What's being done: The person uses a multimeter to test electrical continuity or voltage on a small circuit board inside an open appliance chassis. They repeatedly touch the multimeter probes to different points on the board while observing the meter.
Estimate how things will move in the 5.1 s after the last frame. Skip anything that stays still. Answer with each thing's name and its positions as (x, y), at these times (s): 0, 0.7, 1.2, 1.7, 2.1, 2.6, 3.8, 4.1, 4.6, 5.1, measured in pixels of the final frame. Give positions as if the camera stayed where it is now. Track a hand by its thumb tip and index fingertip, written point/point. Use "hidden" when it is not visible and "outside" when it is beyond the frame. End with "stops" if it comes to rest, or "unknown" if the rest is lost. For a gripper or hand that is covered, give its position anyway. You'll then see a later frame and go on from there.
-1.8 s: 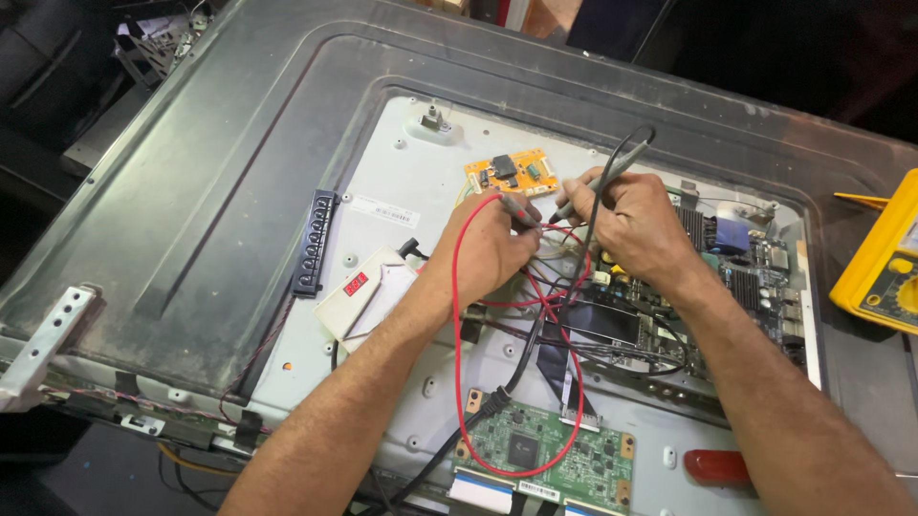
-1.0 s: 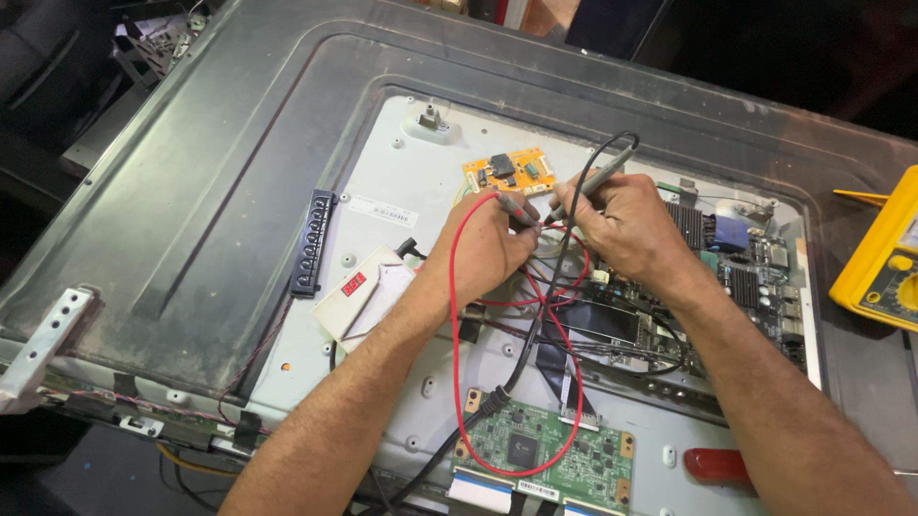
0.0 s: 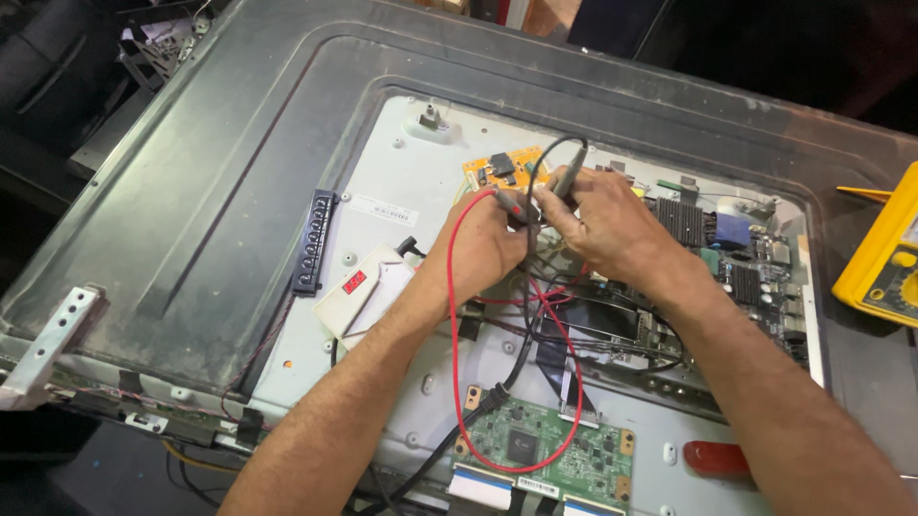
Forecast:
grey test probe with red lead: (512, 205) (502, 205) (489, 202) (483, 202) (480, 203) (476, 206) (435, 217) (428, 220) (421, 223) (417, 222)
grey test probe with black lead: (568, 176) (546, 177) (532, 175) (527, 176) (524, 177) (521, 177) (483, 187) (475, 190) (469, 193) (466, 192)
left hand: (534, 230)/(528, 219) (515, 230)/(503, 227) (493, 233)/(487, 229) (492, 232)/(484, 228) (494, 231)/(480, 227) (483, 235)/(477, 230) (447, 248)/(438, 242) (442, 254)/(422, 251) (437, 256)/(423, 250) (431, 257)/(419, 251)
right hand: (542, 193)/(554, 204) (521, 201)/(534, 208) (504, 199)/(521, 208) (500, 199)/(516, 207) (497, 199)/(512, 207) (492, 205)/(506, 214) (451, 214)/(473, 224) (444, 216)/(468, 228) (435, 220)/(460, 233) (434, 221)/(461, 232)

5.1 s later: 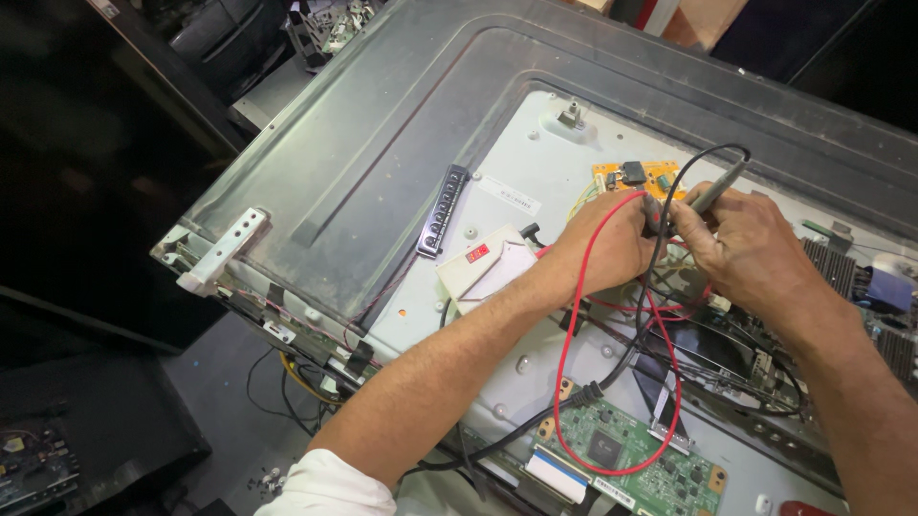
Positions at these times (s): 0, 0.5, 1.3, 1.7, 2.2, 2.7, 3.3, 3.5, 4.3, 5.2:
grey test probe with black lead: (717, 188) (710, 187) (707, 184) (704, 185) (704, 184) (707, 186) (706, 186) (703, 184) (701, 180) (703, 175)
left hand: (660, 244)/(642, 237) (653, 243)/(638, 237) (653, 240)/(633, 233) (648, 240)/(631, 235) (648, 241)/(630, 235) (650, 241)/(634, 236) (649, 241)/(631, 236) (646, 239)/(628, 235) (646, 234)/(626, 231) (643, 231)/(635, 216)
right hand: (677, 210)/(693, 227) (669, 207)/(681, 226) (665, 205)/(677, 219) (663, 208)/(676, 223) (661, 206)/(674, 221) (665, 205)/(677, 223) (664, 206)/(679, 223) (662, 204)/(677, 221) (658, 201)/(673, 218) (659, 200)/(669, 214)

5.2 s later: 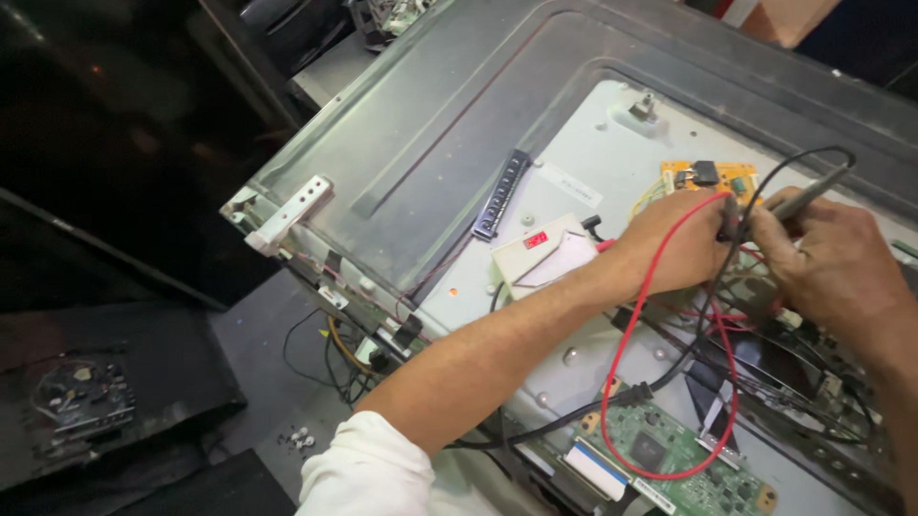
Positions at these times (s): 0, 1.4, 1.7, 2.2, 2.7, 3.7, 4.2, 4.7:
grey test probe with red lead: (729, 216) (702, 219) (699, 219) (680, 227) (674, 231) (669, 225) (657, 219) (647, 216)
grey test probe with black lead: (806, 195) (777, 202) (771, 203) (746, 216) (738, 220) (730, 211) (715, 205) (707, 203)
left hand: (731, 246)/(722, 230) (708, 253)/(687, 239) (701, 251)/(683, 235) (686, 263)/(674, 249) (688, 260)/(676, 251) (673, 257)/(655, 249) (653, 252)/(643, 240) (644, 245)/(643, 233)
right hand: (753, 216)/(760, 231) (725, 222)/(735, 239) (721, 222)/(732, 239) (704, 231)/(714, 246) (697, 232)/(702, 248) (688, 227)/(703, 246) (670, 219)/(685, 239) (665, 220)/(676, 235)

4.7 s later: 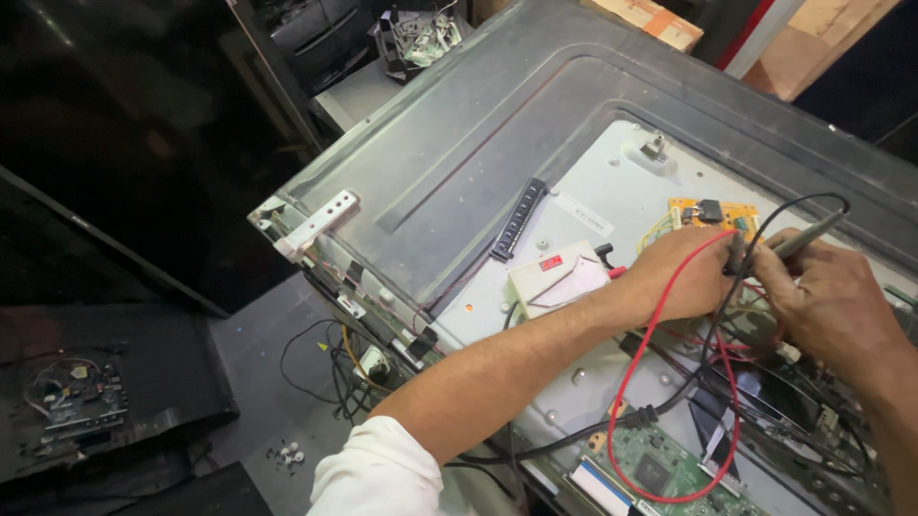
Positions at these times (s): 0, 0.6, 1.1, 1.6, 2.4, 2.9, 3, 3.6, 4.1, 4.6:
left hand: (734, 278)/(729, 267) (725, 282)/(716, 267) stops

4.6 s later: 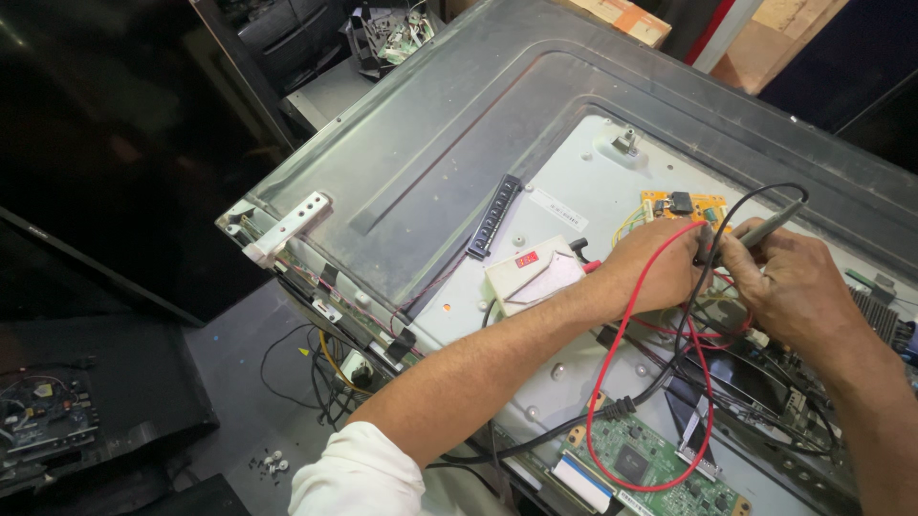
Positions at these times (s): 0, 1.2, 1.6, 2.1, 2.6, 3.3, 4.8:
grey test probe with red lead: (704, 241) (704, 239) (698, 240) (692, 246) (691, 285) (689, 303) (677, 297)
grey test probe with black lead: (766, 228) (764, 226) (758, 228) (753, 234) (753, 277) (805, 306) (756, 330)
left hand: (707, 273)/(694, 258) (706, 271)/(695, 257) (697, 274)/(686, 258) (694, 279)/(684, 262) (692, 317)/(693, 298) (704, 333)/(696, 323) (689, 323)/(685, 310)
right hand: (722, 242)/(729, 263) (721, 241)/(729, 263) (717, 243)/(726, 265) (709, 245)/(718, 266) (712, 292)/(710, 309) (758, 304)/(754, 313) (748, 317)/(743, 307)

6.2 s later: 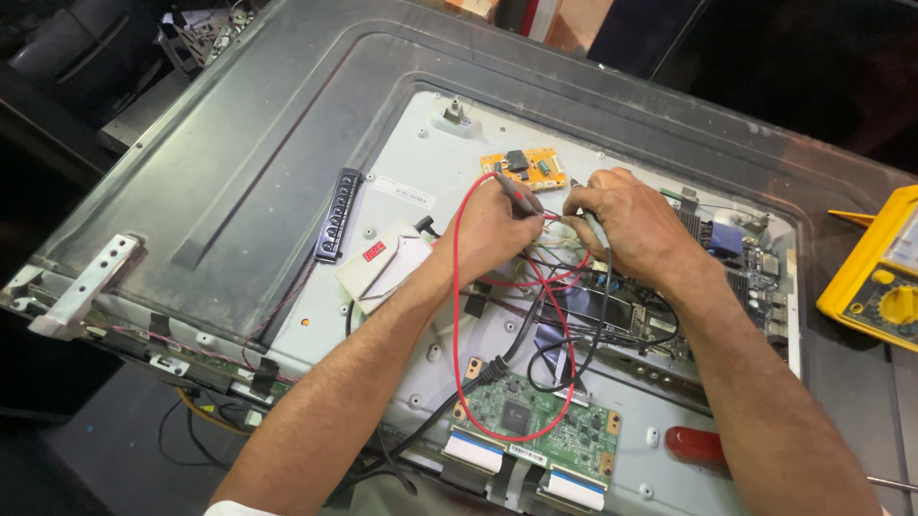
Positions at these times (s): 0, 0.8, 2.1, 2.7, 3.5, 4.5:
grey test probe with black lead: (595, 226) (591, 231) (593, 225) (605, 211) stops
right hand: (574, 228)/(572, 216) (569, 232)/(570, 222) (567, 221)/(560, 208) (569, 216)/(565, 217) (567, 216)/(564, 222) (555, 216)/(570, 236)

